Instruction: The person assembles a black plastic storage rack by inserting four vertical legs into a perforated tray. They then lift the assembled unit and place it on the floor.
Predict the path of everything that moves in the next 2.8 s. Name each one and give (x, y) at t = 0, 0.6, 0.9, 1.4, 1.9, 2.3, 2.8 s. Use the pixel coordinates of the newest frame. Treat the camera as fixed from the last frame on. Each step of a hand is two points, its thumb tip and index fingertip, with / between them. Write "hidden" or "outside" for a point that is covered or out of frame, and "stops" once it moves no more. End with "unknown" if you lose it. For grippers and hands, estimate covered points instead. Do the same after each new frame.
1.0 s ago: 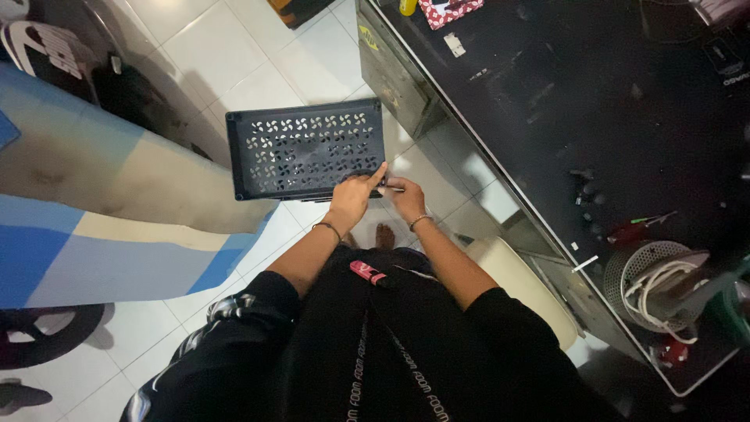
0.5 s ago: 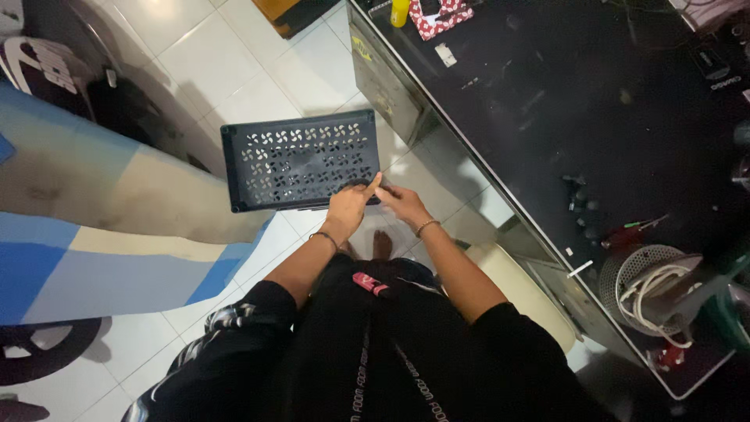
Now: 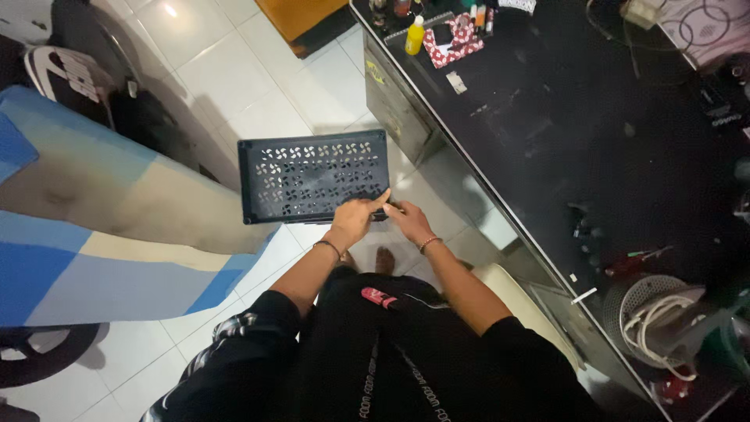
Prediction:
black perforated plastic rack tray: (314, 176) (309, 177) (313, 184) (313, 191) (309, 189) (310, 193) (306, 188)
left hand: (366, 216)/(390, 191) (359, 148)/(369, 123) (378, 145)/(376, 139) (374, 152)/(374, 143) stops
right hand: (385, 208)/(391, 209) (386, 163)/(384, 146) (385, 151)/(381, 144) (382, 136)/(371, 142) (382, 159)/(375, 142) (380, 140)/(371, 149) (375, 149)/(371, 141)

